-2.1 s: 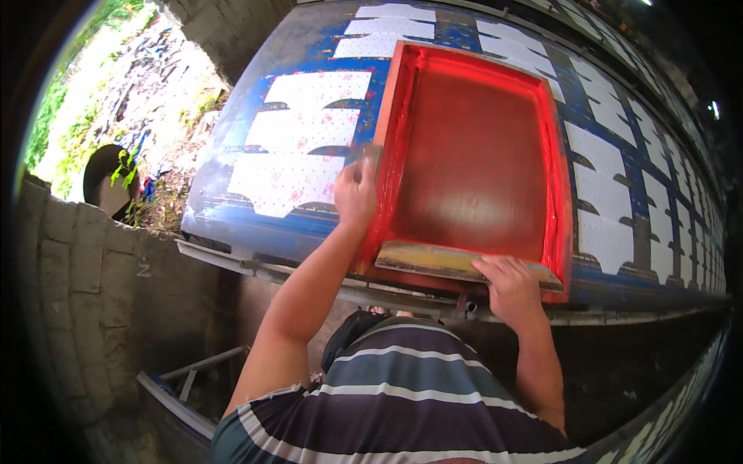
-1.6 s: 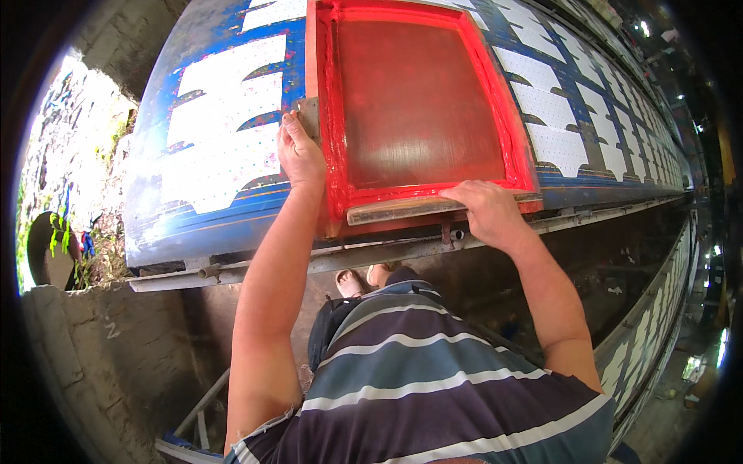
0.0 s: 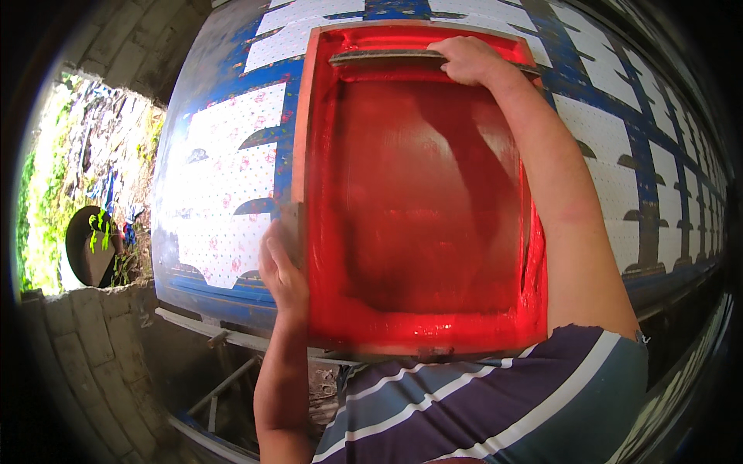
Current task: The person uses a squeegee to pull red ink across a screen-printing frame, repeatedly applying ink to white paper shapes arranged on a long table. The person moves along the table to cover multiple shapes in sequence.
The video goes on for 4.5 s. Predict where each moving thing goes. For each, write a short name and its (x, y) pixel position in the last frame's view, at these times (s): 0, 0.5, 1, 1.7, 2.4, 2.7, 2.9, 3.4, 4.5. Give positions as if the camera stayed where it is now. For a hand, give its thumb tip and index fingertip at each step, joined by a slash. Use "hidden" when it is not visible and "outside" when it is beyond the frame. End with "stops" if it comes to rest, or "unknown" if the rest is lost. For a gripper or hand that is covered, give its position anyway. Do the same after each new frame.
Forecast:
red screen-printing frame: (425, 191) (425, 191) (425, 191) (436, 186) (447, 187) (474, 182) (521, 180) (593, 191) (598, 198)
wooden squeegee: (435, 57) (444, 228) (429, 331) (424, 321) (432, 335) (462, 332) (507, 326) (585, 312) (610, 306)
left hand: (268, 237)/(277, 220) (276, 221)/(283, 206) (303, 204)/(281, 192) (295, 219)/(287, 214) (292, 226)/(287, 223) (305, 220)/(299, 211) (360, 214)/(349, 202) (504, 228)/(493, 218) (541, 218)/(515, 207)
right hand: (452, 66)/(432, 57) (463, 232)/(440, 218) (431, 342)/(428, 322) (532, 285)/(550, 259) (550, 283)/(553, 269) (578, 273)/(580, 262) (602, 269)/(604, 257) (638, 267)/(641, 255) (619, 311)/(616, 301)

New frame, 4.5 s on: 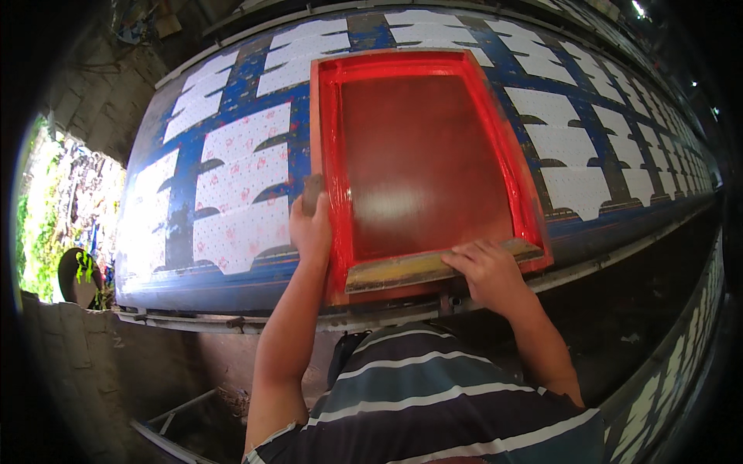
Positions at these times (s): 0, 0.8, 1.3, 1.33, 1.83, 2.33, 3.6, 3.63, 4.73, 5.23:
red screen-printing frame: (420, 162) (420, 162) (420, 162) (420, 162) (420, 162) (420, 162) (424, 169) (424, 169) (439, 158) (508, 147)
wooden squeegee: (443, 267) (448, 271) (427, 201) (426, 190) (401, 79) (403, 70) (447, 279) (447, 279) (450, 277) (532, 255)
left hand: (323, 195)/(309, 195) (312, 184)/(307, 179) (305, 197)/(304, 188) (305, 197)/(304, 189) (300, 210)/(298, 205) (298, 211)/(297, 209) (320, 202)/(298, 204) (318, 202)/(297, 204) (312, 207)/(305, 206) (406, 179)/(394, 173)
right hand: (469, 273)/(450, 259) (466, 270)/(444, 259) (436, 201)/(421, 189) (433, 190)/(418, 179) (406, 79)/(393, 76) (410, 72)/(397, 71) (439, 306)/(442, 277) (449, 300)/(450, 273) (539, 216)/(534, 198) (586, 203)/(584, 190)

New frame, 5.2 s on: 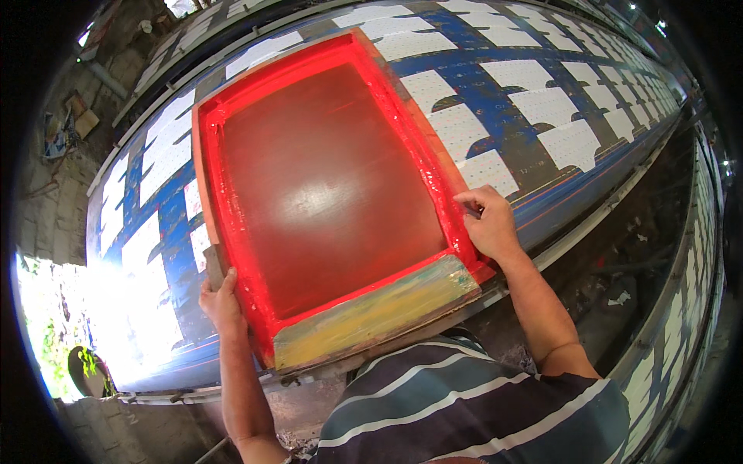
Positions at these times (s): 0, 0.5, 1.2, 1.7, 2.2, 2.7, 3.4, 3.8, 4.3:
red screen-printing frame: (329, 189) (415, 156) (427, 157) stops
wooden squeegee: (377, 316) (474, 271) (485, 263) (484, 245) (465, 226) (394, 98) (386, 78) (437, 151) (485, 253)
left hand: (232, 270)/(224, 266) (325, 237)/(313, 239) (348, 224)/(333, 229) (332, 218)/(319, 210) (324, 229)/(318, 215) (325, 240)/(316, 233) (326, 237)/(313, 233) (327, 222)/(313, 220) (334, 211)/(310, 214)
right hand: (468, 215)/(458, 199) (537, 190)/(530, 175) (517, 267)/(503, 256) (505, 243)/(483, 241) (479, 227)/(456, 220) (400, 97)/(380, 94) (393, 82)/(381, 78) (448, 154)/(430, 152) (484, 263)/(473, 249)

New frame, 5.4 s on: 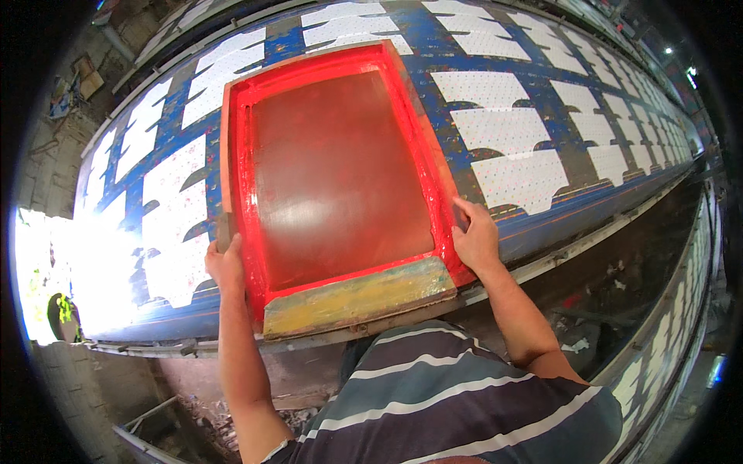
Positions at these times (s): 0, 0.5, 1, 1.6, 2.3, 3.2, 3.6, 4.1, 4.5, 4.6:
red screen-printing frame: (334, 180) (350, 167) (461, 140) (504, 137) (503, 143) stops
wooden squeegee: (360, 299) (375, 295) (494, 253) (538, 241) (546, 225) (521, 171) (482, 88) (463, 53) (484, 84) (490, 96)
left hand: (237, 235)/(230, 236) (238, 230)/(235, 228) (359, 192)/(350, 189) (427, 186)/(413, 187) (441, 169)/(413, 170) (433, 171)/(416, 168) (429, 184)/(414, 180) (428, 191)/(419, 188) (425, 186)/(414, 185) (425, 184)/(413, 184)
right hand: (455, 227)/(456, 198) (479, 212)/(472, 192) (556, 194)/(555, 171) (581, 190)/(582, 171) (561, 226)/(547, 216) (531, 173)/(518, 163) (489, 90)/(475, 83) (472, 56)/(458, 52) (495, 87)/(480, 84) (501, 99)/(487, 96)

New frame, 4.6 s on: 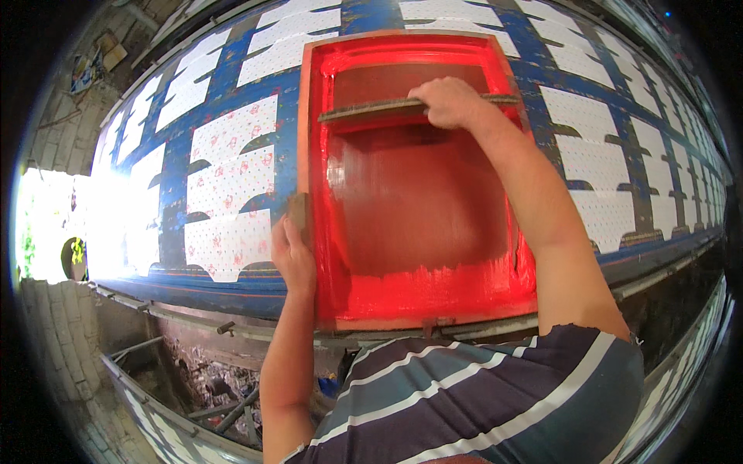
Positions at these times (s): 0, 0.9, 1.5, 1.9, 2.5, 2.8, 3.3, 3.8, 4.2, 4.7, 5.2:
red screen-printing frame: (418, 174) (418, 174) (427, 176) (426, 172) (456, 166) (516, 162) (575, 164) (583, 169) stops
wooden squeegee: (418, 107) (431, 307) (423, 299) (427, 306) (462, 302) (531, 287) (595, 279) (602, 277) (610, 272) (612, 264) (605, 237)
left hand: (288, 221)/(291, 214) (308, 197)/(289, 191) (298, 209)/(286, 208) (300, 216)/(290, 213) (316, 209)/(310, 205) (405, 196)/(394, 189) (517, 205)/(506, 199) (526, 204)/(508, 201) (531, 194)/(511, 191) (524, 155)/(510, 158) (520, 158)/(508, 154)
right hand: (433, 111)/(417, 105) (428, 321)/(427, 297) (533, 254)/(546, 228) (533, 254)/(539, 225) (569, 241)/(567, 228) (605, 235)/(604, 220) (638, 238)/(638, 225) (647, 243)/(650, 231) (625, 279)/(621, 267) (623, 269)/(614, 259) (613, 240)/(606, 228)

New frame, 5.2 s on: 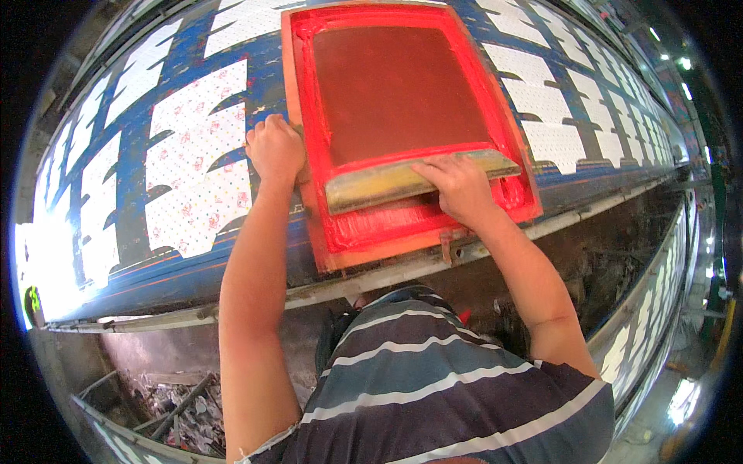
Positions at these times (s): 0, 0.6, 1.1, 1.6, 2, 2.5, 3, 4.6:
red screen-printing frame: (401, 119) (401, 119) (401, 119) (401, 119) (401, 119) (402, 119) (416, 112) (516, 107)
wooden squeegee: (421, 179) (380, 36) (377, 15) (402, 80) (433, 183) (441, 221) (419, 226) (553, 201)
left hand: (282, 120)/(278, 121) (271, 139)/(267, 132) (268, 143)/(265, 137) (268, 132)/(268, 130) (277, 120)/(274, 127) (270, 119)/(264, 130) (277, 155)/(267, 170) (472, 136)/(455, 138)
right hand: (439, 180)/(419, 166) (392, 38)/(374, 32) (390, 18)/(372, 16) (422, 84)/(402, 81) (447, 185)/(428, 177) (440, 252)/(436, 219) (510, 174)/(514, 151) (587, 164)/(586, 154)

